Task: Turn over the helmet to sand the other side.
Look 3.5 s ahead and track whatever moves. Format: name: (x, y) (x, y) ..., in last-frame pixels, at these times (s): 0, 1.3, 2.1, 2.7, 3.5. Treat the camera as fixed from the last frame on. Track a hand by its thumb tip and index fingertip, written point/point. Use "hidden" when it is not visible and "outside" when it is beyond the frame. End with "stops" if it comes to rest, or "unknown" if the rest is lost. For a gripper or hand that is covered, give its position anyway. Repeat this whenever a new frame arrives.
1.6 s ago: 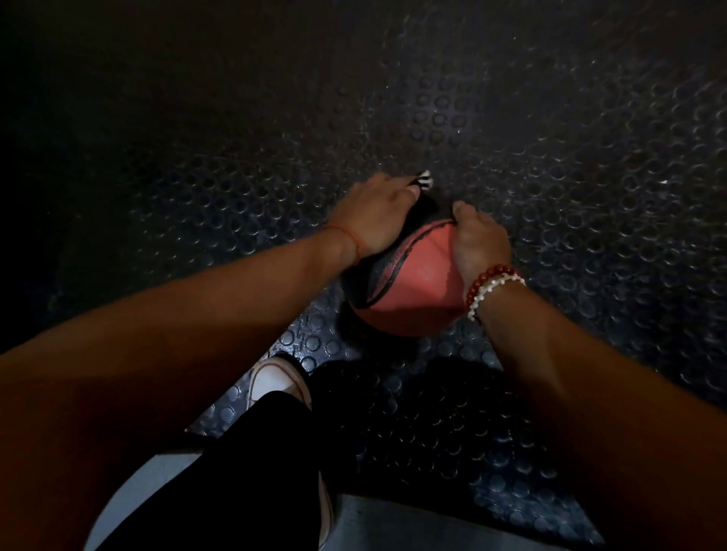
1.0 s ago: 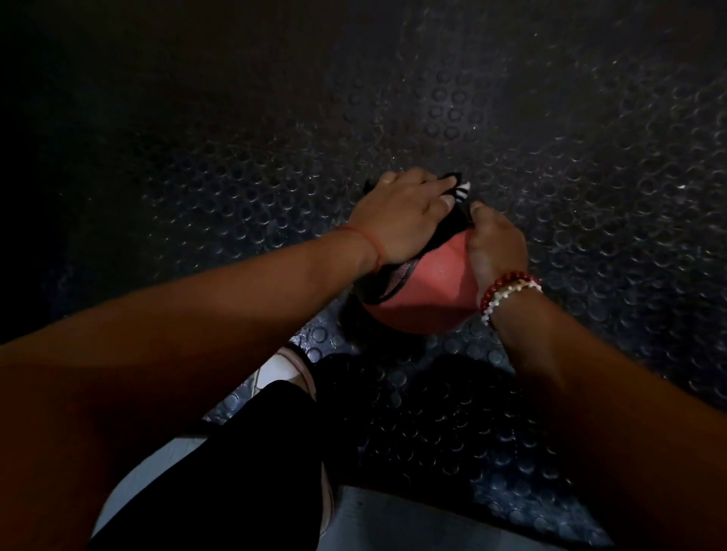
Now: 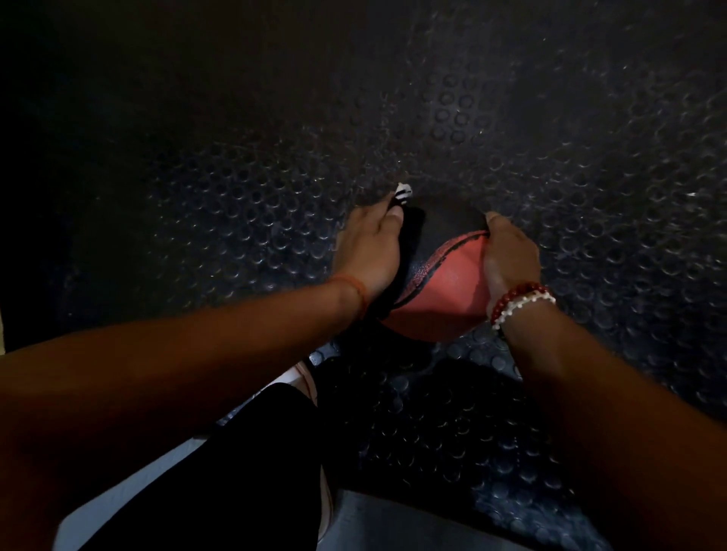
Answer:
black cloth with white stripes: (407, 222) (404, 206) (424, 229) (376, 248) (440, 208)
left hand: (392, 207)/(397, 196) (388, 199)/(396, 203) (409, 213)/(411, 190) (367, 219)/(378, 229) (423, 197)/(432, 178)
right hand: (497, 215)/(482, 224) (493, 215)/(475, 227) (495, 219)/(479, 229) (495, 215)/(479, 236) (488, 194)/(487, 202)

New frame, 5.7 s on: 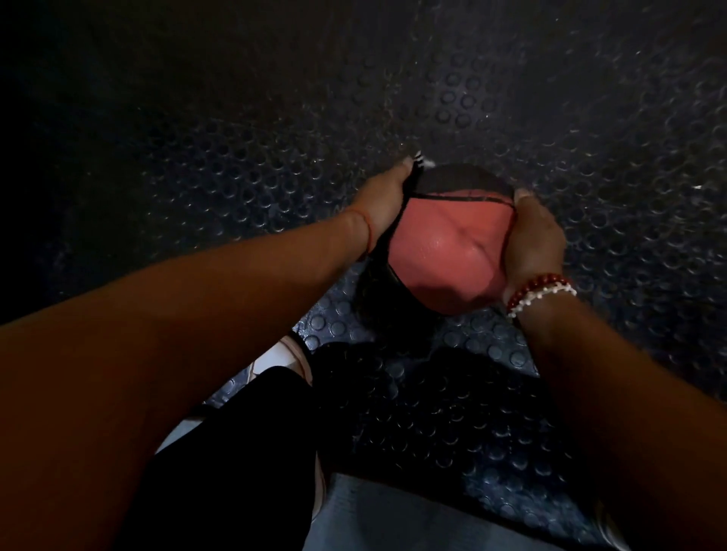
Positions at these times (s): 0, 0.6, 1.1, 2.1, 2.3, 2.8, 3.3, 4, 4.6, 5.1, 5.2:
red and black ball: (452, 239) (457, 247) (471, 260) (478, 277) (474, 277) (484, 278) (468, 257) stops
black cloth with white stripes: (411, 182) (461, 182) (408, 215) (472, 206) (442, 205) (463, 208) (451, 177) (447, 215) (433, 225) (407, 241) (419, 237)
left hand: (416, 156)/(428, 186) (453, 175)/(462, 160) (410, 189)/(420, 208) (471, 227)/(472, 193) (442, 196)/(454, 202) (454, 225)/(460, 194) (446, 174)/(454, 168) (441, 219)/(439, 182) (420, 211)/(423, 187) (400, 216)/(408, 231) (409, 214)/(402, 207)
right hand: (524, 194)/(507, 203) (528, 203)/(510, 207) (532, 218)/(512, 226) (549, 239)/(520, 246) (548, 246)/(524, 248) (558, 245)/(529, 248) (544, 243)/(510, 244) (550, 203)/(528, 220) stops

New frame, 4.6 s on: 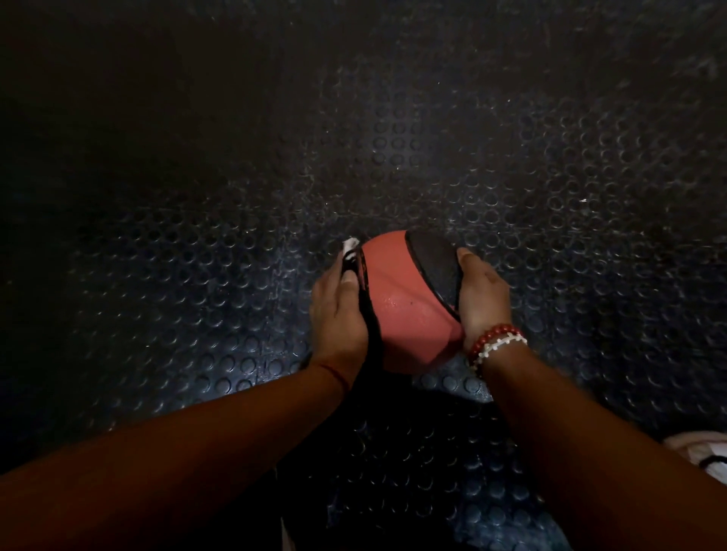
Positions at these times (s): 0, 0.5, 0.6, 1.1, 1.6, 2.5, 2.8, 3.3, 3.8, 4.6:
red and black ball: (407, 301) (400, 299) (402, 300) (404, 311) (410, 303) (393, 298) (384, 294) (389, 291) (390, 286) (382, 296)
black cloth with white stripes: (358, 278) (341, 295) (350, 290) (342, 270) (367, 241) (403, 231) (338, 243) (385, 225) (355, 254) (384, 237)
left hand: (342, 269)/(343, 245) (326, 275)/(344, 284) (333, 273)/(331, 264) (345, 264)/(370, 279) (362, 253)/(365, 237) (388, 238)/(402, 220) (337, 237)/(361, 254) (373, 222)/(389, 215) (355, 263)/(354, 226) (394, 250)/(400, 227)
right hand: (456, 245)/(442, 259) (454, 242)/(442, 261) (453, 243)/(441, 263) (463, 268)/(454, 267) (467, 261)/(448, 269) (442, 246)/(434, 264) (439, 245)/(436, 262) (441, 243)/(431, 263) (436, 231)/(430, 252) (422, 242)/(419, 259)

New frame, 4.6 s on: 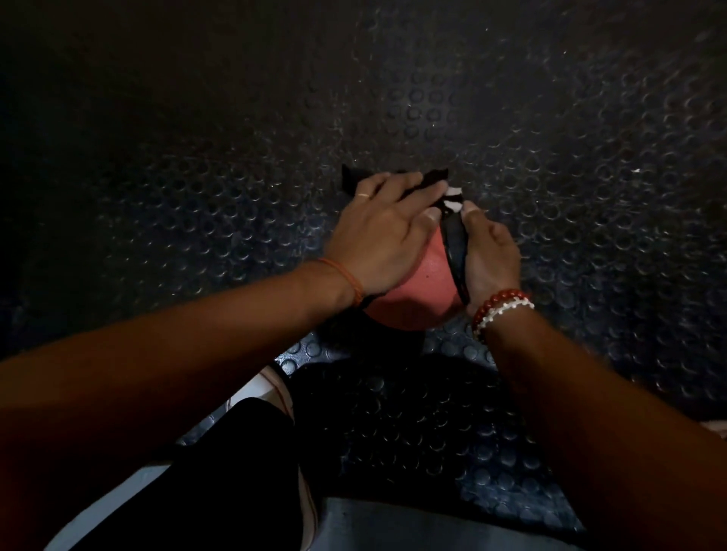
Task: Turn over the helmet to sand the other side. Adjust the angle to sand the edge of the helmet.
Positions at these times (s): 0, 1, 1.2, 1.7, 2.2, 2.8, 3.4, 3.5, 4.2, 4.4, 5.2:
red and black ball: (411, 258) (416, 255) (415, 256) (418, 254) (415, 258) (424, 256) (428, 257) (429, 256) (433, 252) (430, 249) (437, 251)
black cloth with white stripes: (420, 193) (398, 199) (372, 191) (365, 260) (419, 196) (438, 219) (427, 219) (423, 220) (465, 239) (468, 223) (478, 229)
left hand: (431, 207)/(437, 184) (403, 210)/(406, 178) (364, 187)/(383, 195) (352, 231)/(346, 226) (428, 227)/(436, 192) (417, 222)/(388, 173) (386, 187)/(388, 158) (386, 186)/(390, 158) (427, 191)/(428, 179) (426, 191)/(418, 180) (423, 199)/(411, 185)
right hand: (461, 201)/(453, 221) (487, 216)/(475, 223) (487, 214)/(476, 222) (494, 215)/(478, 223) (477, 210)/(459, 225) (488, 239)/(471, 231) (408, 221)/(434, 175) (427, 205)/(444, 180) (482, 226)/(494, 194) (490, 197)/(488, 187) (481, 191)/(466, 199)

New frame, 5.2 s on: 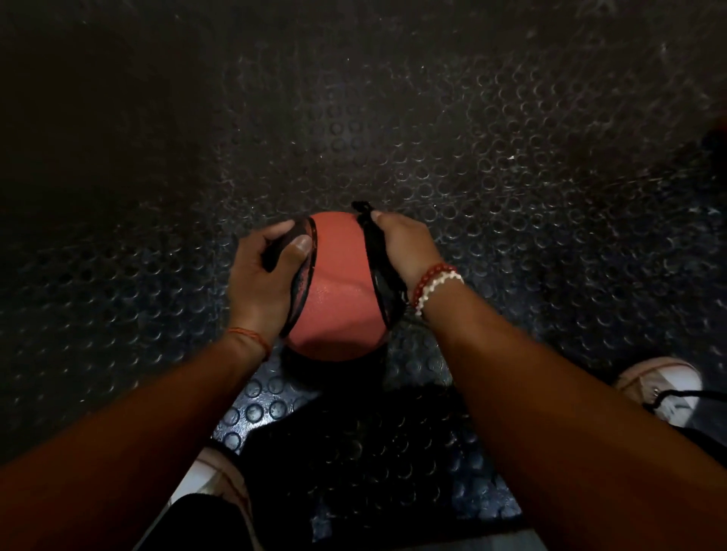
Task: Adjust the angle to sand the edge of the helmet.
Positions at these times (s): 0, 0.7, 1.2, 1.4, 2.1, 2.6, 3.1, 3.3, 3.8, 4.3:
black cloth with white stripes: (378, 250) (376, 252) (367, 272) (372, 249) (373, 249) (367, 278) (401, 281) (363, 293) (392, 257) (344, 253)
right hand: (368, 214)/(360, 224) (380, 213)/(364, 214) (374, 253)/(376, 222) (367, 210)/(359, 213) (375, 215)/(366, 214) (379, 263)/(380, 230) (408, 257)/(396, 255) (379, 276)/(388, 241) (382, 229)/(372, 245) (348, 223)/(341, 202)

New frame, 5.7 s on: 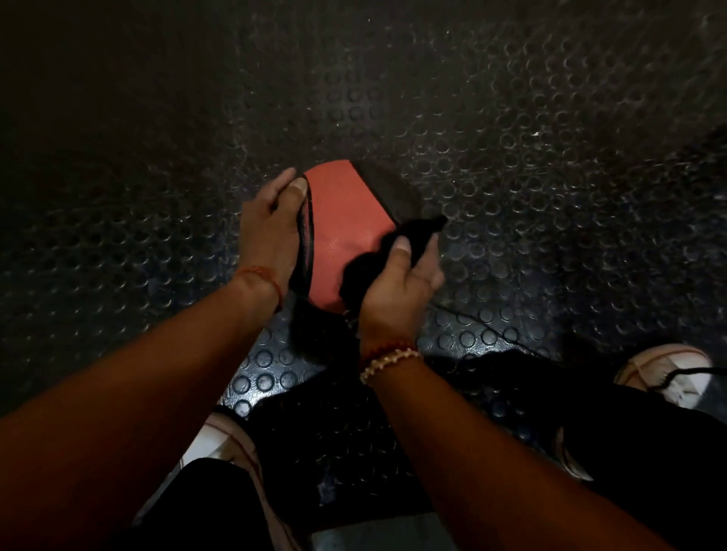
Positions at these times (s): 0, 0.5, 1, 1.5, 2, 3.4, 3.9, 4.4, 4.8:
red and black ball: (348, 234) (334, 221) (332, 224) (333, 220) (333, 218) (334, 215) (330, 204) (326, 202) (322, 240)
black cloth with white stripes: (381, 259) (383, 175) (350, 220) (396, 233) (362, 175) (401, 186) (350, 191) (396, 198) (359, 205)
left hand: (297, 180)/(298, 168) (302, 151)/(300, 161) (297, 154)/(304, 158) (280, 149)/(286, 163) (277, 152)/(285, 162) (313, 151)/(314, 139) (285, 145)/(293, 138) (272, 130)/(281, 149) (301, 160)/(315, 188)
right hand: (404, 239)/(429, 230) (382, 160)/(369, 169) (362, 215)/(395, 185) (400, 217)/(377, 223) (361, 140)/(356, 142) (396, 175)/(376, 183) (355, 192)/(383, 155) (380, 171)/(370, 187) (367, 199)/(383, 177)

